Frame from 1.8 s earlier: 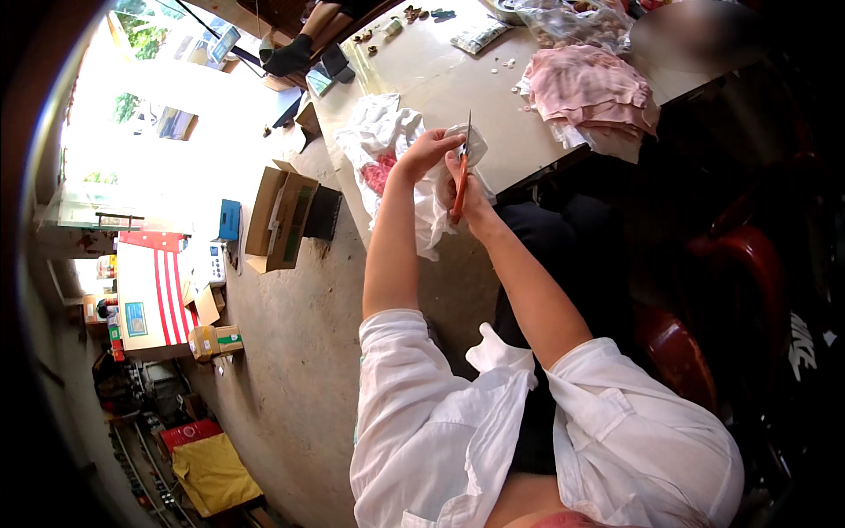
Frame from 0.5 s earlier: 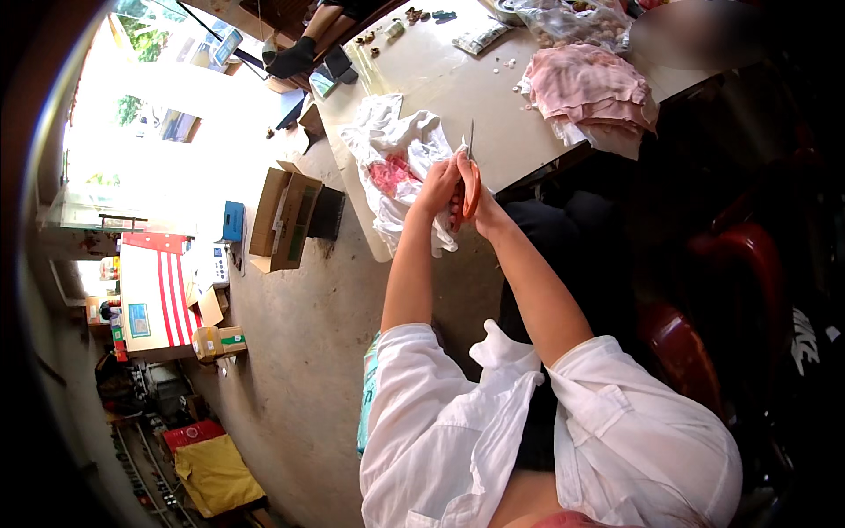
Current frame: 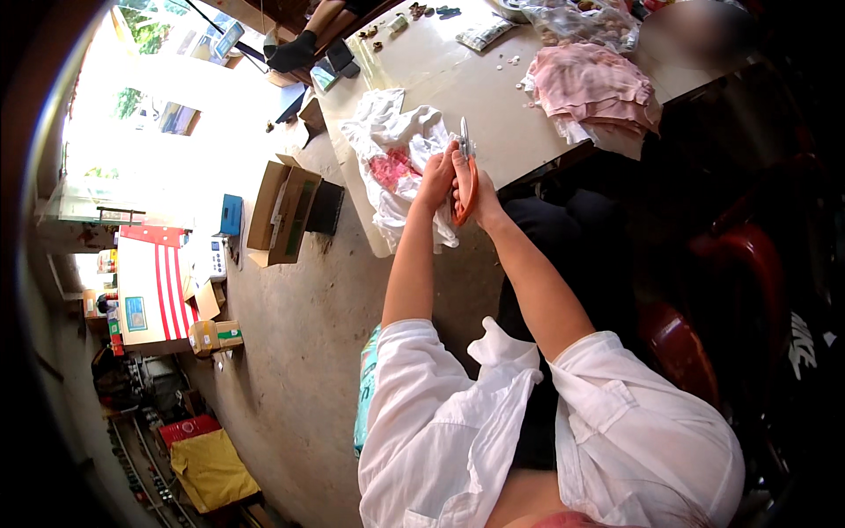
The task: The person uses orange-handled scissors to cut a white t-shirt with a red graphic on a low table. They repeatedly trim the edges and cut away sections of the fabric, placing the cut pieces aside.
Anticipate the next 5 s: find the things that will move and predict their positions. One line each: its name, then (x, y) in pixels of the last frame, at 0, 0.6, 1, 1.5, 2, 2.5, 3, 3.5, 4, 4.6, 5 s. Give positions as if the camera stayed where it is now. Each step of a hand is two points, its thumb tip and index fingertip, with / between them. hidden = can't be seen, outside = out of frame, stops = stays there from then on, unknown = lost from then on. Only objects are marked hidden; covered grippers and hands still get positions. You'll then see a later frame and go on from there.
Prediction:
orange-handled scissors: (467, 166) (527, 142) (564, 95) (643, 67) (647, 81) (668, 72) (645, 71) (642, 77) (680, 92) (476, 125) (429, 168)
white t-shirt with red graphic: (400, 164) (422, 169) (422, 169) (422, 169) (422, 169) (422, 169) (422, 169) (422, 169) (422, 169) (404, 170) (395, 162)
white fabric piece: hidden (437, 127) (485, 83) (565, 64) (590, 83) (602, 80) stops
left hand: (452, 141)/(463, 169) (429, 106)/(431, 102) (432, 49)/(449, 43) (518, 50)/(507, 40) (679, 210)/(690, 196) (671, 313)/(679, 303) (684, 307)/(677, 300) (645, 167)/(640, 157) (609, 158)/(604, 136) (437, 156)/(419, 142) (417, 201)/(415, 199)
right hand: (457, 150)/(453, 181) (472, 138)/(488, 142) (517, 101)/(531, 98) (595, 59)/(613, 69) (621, 75)/(633, 86) (639, 74)/(652, 78) (630, 79)/(638, 79) (627, 83)/(634, 81) (655, 77)/(655, 84) (466, 153)/(488, 131) (427, 196)/(434, 184)

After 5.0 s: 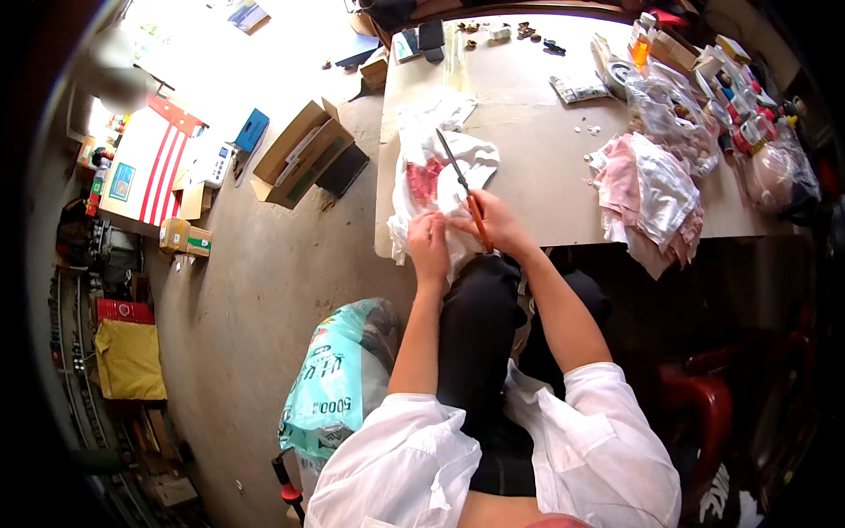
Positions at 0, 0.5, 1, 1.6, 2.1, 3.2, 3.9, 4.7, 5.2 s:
orange-handled scissors: (469, 195) (543, 168) (530, 183) (559, 13) (568, 159) (545, 187) (558, 183) (564, 185) (564, 178)
white t-shirt with red graphic: (442, 178) (449, 186) (452, 261) (372, 64) (458, 152) (471, 171) (471, 171) (483, 148) (461, 147)
left hand: (441, 219)/(440, 215) (430, 230)/(426, 219) (466, 349)/(468, 322) outside (388, 225)/(400, 195) unknown
right hand: (455, 222)/(466, 213) (501, 173)/(512, 190) (504, 199)/(521, 203) (512, 6)/(527, 22) (550, 161)/(557, 167) (535, 197)/(552, 197) (549, 204)/(564, 199) (551, 198)/(562, 200) (547, 187)/(558, 195)

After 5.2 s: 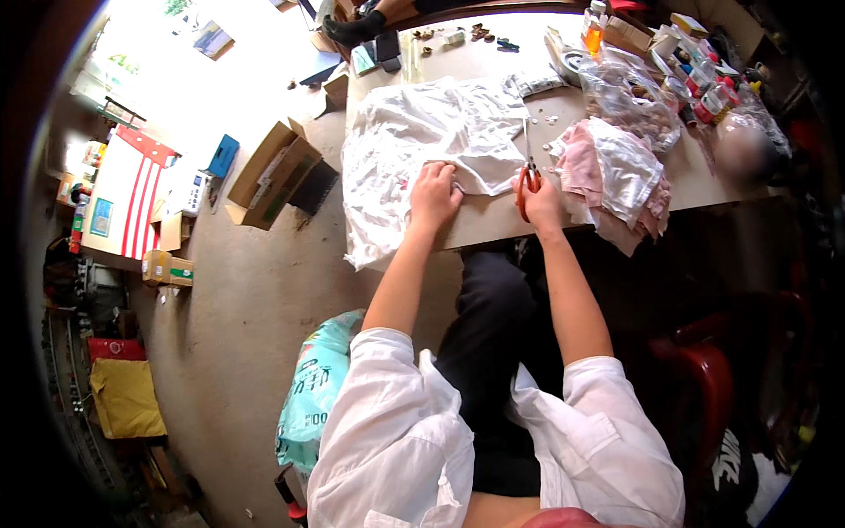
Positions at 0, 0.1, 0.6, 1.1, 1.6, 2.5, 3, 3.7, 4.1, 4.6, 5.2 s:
orange-handled scissors: (529, 169) (528, 170) (574, 183) (588, 179) (566, 152) (521, 171) (543, 197) (524, 254) (513, 256) (523, 242) (515, 233)
white t-shirt with red graphic: (422, 148) (425, 151) (435, 172) (445, 157) (440, 145) (415, 159) (421, 165) (416, 164) stops
left hand: (456, 184)/(453, 169) (456, 179)/(452, 175) (484, 169)/(479, 153) (465, 143)/(451, 121) (447, 124)/(440, 104) (463, 230)/(463, 221) (435, 246)/(433, 236) (493, 211)/(488, 197) (495, 213)/(495, 207) (493, 208)/(491, 197) (481, 197)/(483, 197)
right hand: (513, 180)/(525, 186) (509, 182)/(524, 191) (541, 183)/(569, 183) (555, 183)/(577, 188) (539, 157)/(551, 159) (510, 186)/(520, 189) (540, 189)/(531, 208) (535, 251)/(504, 271) (525, 249)/(500, 276) (535, 234)/(518, 266) (535, 226)/(497, 258)

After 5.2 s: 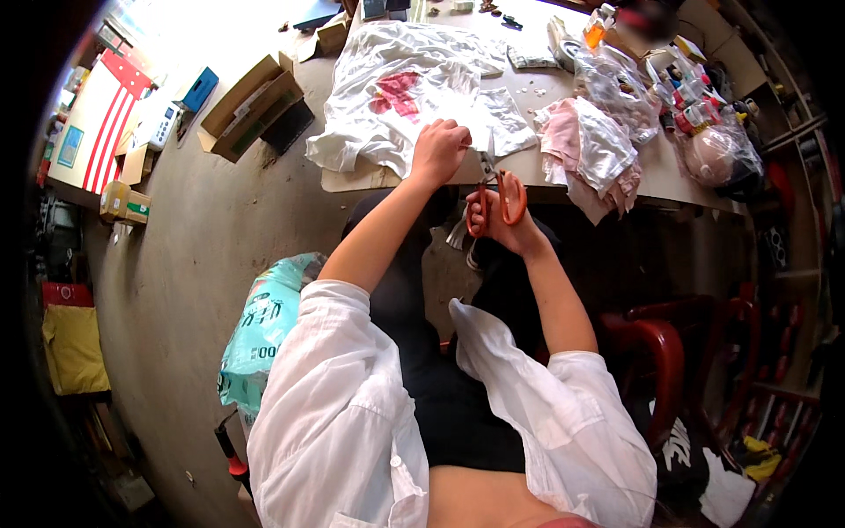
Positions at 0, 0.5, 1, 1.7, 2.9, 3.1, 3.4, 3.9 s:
left hand: (463, 144)/(465, 144) (469, 150)/(471, 150) (468, 151)/(472, 150) (473, 151)/(474, 149) (465, 163)/(462, 162) (464, 164)/(460, 163) (461, 167)/(458, 167) (466, 157)/(463, 152)
right hand: (513, 175)/(471, 203) (499, 174)/(474, 205) (488, 175)/(479, 206) (497, 168)/(477, 200) (487, 173)/(472, 201) (489, 167)/(471, 195) (497, 160)/(472, 195) (489, 168)/(478, 198)

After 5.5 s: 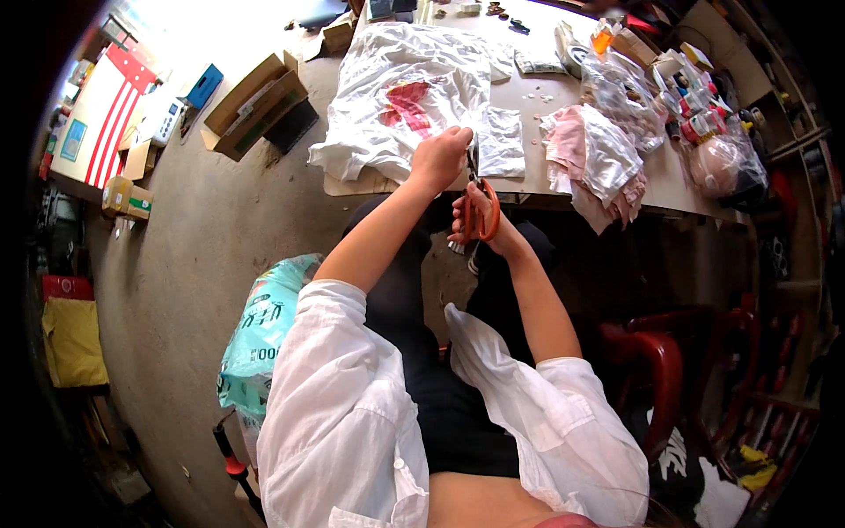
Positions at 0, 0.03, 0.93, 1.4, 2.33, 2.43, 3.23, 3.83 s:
orange-handled scissors: (475, 189) (476, 188) (485, 181) (485, 182) (480, 160) (480, 162) (481, 170) (481, 169)
left hand: (463, 149)/(462, 144) (464, 151)/(464, 147) (472, 159)/(471, 158) (471, 165)/(464, 150) (456, 164)/(455, 162) (452, 165)/(453, 162) (465, 154)/(462, 155) (461, 157)/(459, 157)
right hand: (473, 183)/(460, 207) (475, 182)/(460, 206) (492, 172)/(474, 202) (488, 172)/(478, 201) (487, 147)/(475, 180) (487, 149)/(476, 179) (482, 160)/(463, 191) (474, 162)/(472, 186)

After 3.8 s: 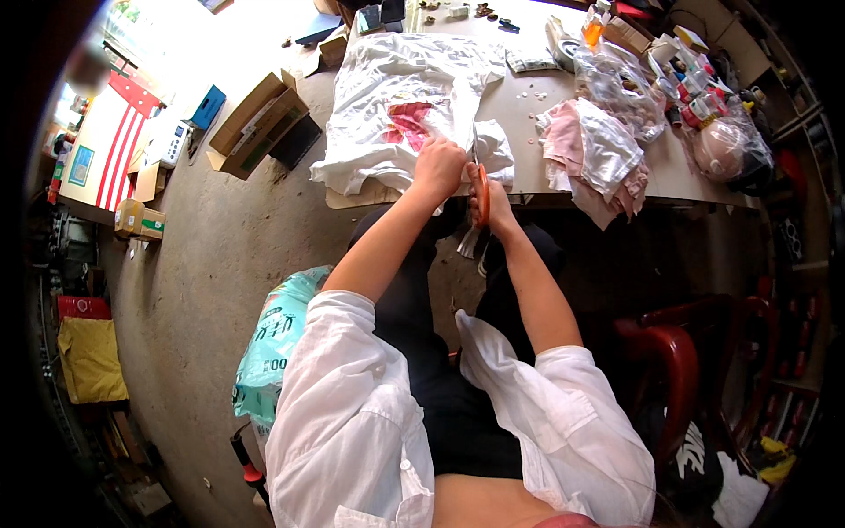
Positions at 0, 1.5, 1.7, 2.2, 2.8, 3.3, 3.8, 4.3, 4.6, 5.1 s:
orange-handled scissors: (479, 173) (487, 176) (487, 172) (481, 176) (493, 165) (502, 174) (493, 173) (495, 168) (497, 172) (501, 174)
left hand: (458, 163)/(457, 162) (460, 162)/(460, 165) (462, 163)/(463, 164) (466, 154)/(464, 154) (478, 162)/(468, 162) (484, 172)/(476, 169) (479, 173)/(470, 169) (480, 161)/(477, 161) (479, 166)/(478, 166) (479, 161)/(467, 154)
right hand: (471, 166)/(472, 191) (493, 158)/(482, 194) (491, 159)/(483, 192) (482, 167)/(469, 189) (500, 154)/(479, 185) (504, 168)/(482, 188) (489, 167)/(478, 183) (489, 164)/(480, 186) (490, 164)/(484, 190) (501, 161)/(494, 189)

